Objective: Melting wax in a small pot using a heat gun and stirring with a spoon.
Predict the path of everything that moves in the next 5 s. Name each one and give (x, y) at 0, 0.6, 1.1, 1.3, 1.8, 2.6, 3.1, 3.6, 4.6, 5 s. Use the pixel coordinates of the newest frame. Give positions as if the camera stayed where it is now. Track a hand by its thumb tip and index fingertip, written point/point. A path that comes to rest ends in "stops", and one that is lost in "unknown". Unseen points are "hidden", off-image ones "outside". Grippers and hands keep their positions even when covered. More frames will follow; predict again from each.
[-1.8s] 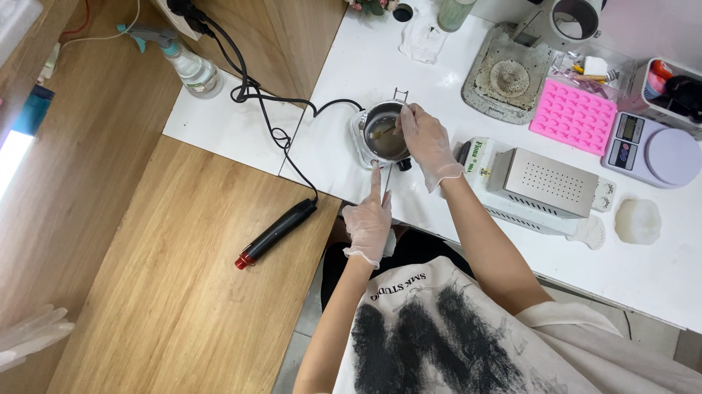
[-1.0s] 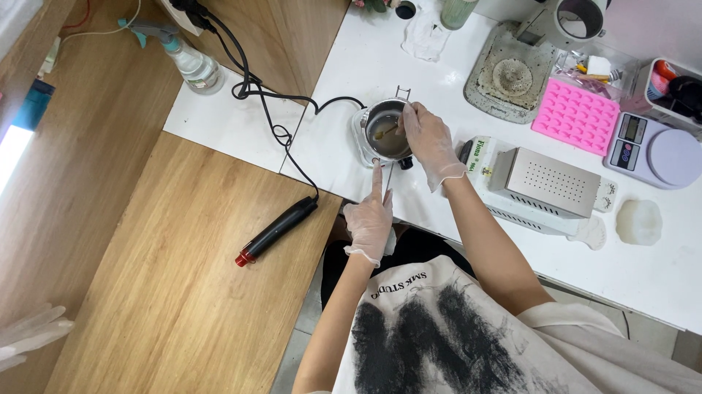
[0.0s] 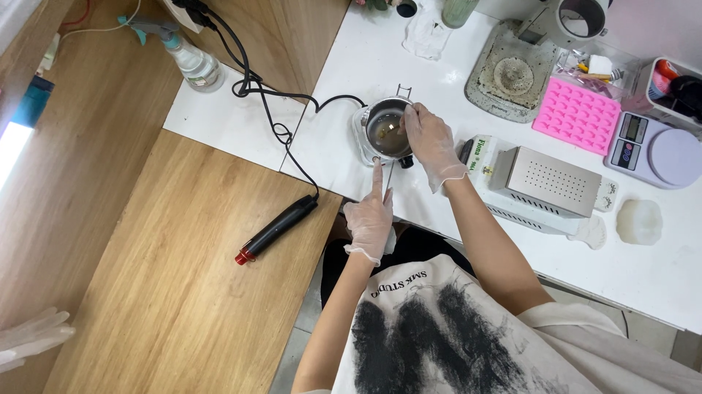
right hand: (410, 107)/(405, 124) (411, 109)/(408, 129) (409, 110)/(405, 127) (408, 110)/(406, 127) (405, 110)/(403, 129) (405, 106)/(403, 129) (406, 106)/(403, 126) (409, 104)/(404, 122) (405, 103)/(405, 114) (423, 101)/(423, 113)

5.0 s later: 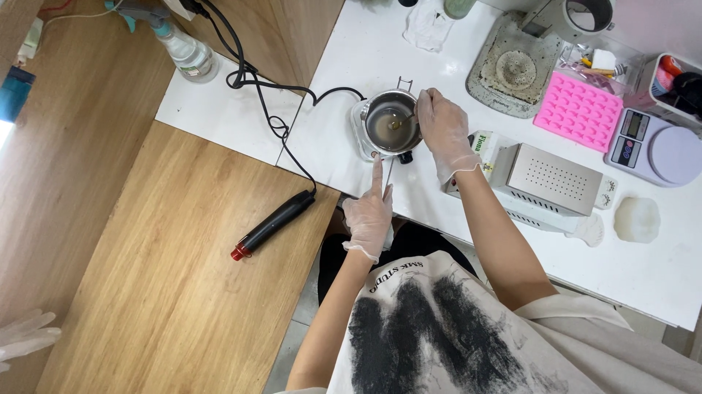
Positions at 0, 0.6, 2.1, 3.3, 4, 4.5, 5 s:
small gold spoon: (407, 118) (406, 118) (412, 124) (404, 133) stops
right hand: (423, 94)/(424, 106) (418, 95)/(415, 110) (424, 99)/(422, 114) (415, 112)/(416, 121) stops

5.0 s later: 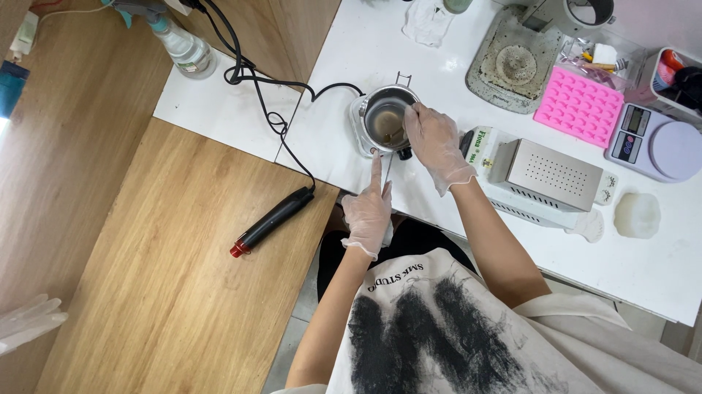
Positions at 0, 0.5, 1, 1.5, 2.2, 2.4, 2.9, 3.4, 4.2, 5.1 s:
small gold spoon: (399, 128) (402, 131) (402, 135) (410, 128) (407, 125) (407, 130) (415, 129) (403, 107) (403, 110) (405, 114)
left hand: (389, 188)/(373, 153) (389, 187)/(373, 154) (389, 187)/(373, 153) (389, 188)/(373, 154) (390, 187)/(373, 154) (389, 188)/(373, 154) (387, 187)/(375, 154) (377, 184)/(366, 150) (385, 182)/(367, 146) (304, 215)/(284, 187)
right hand: (410, 109)/(411, 117) (413, 113)/(414, 120) (413, 118)/(415, 129) (425, 112)/(424, 122) (425, 112)/(424, 125) (419, 118)/(420, 129) (428, 117)/(428, 134) (423, 100)/(418, 116) (421, 97)/(413, 116) (434, 101)/(418, 113)

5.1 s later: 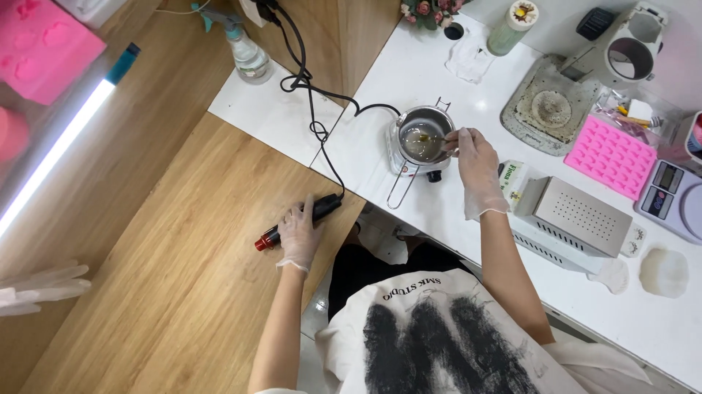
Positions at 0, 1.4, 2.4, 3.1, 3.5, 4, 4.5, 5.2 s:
black heat gun with red nozzle: (298, 221) (364, 99) (422, 72) stops
left hand: (323, 225)/(308, 195) (381, 67)/(360, 29) (451, 62)/(434, 34) (449, 63)/(436, 42) (450, 59)/(435, 36) (445, 56)/(431, 38) stops
right hand: (466, 130)/(449, 140) (458, 136)/(441, 144) (454, 143)/(439, 149) stops

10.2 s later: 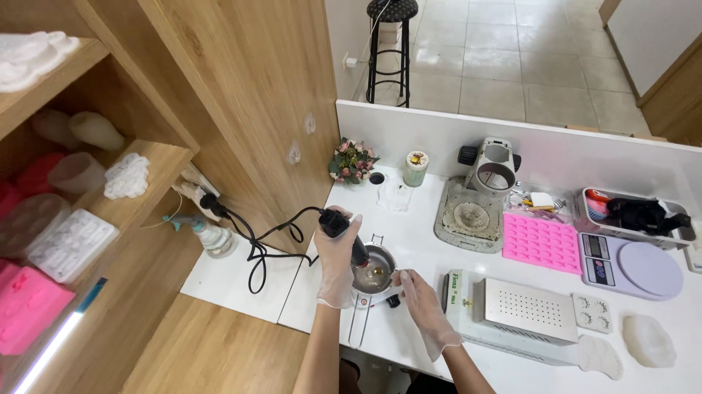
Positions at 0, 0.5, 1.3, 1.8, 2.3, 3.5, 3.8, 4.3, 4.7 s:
small gold spoon: (388, 274) (395, 258) (396, 261) stops
right hand: (403, 272)/(394, 282) (415, 242)/(406, 256) (418, 251)/(408, 264) (418, 252)/(409, 264) (417, 253)/(407, 267) stops

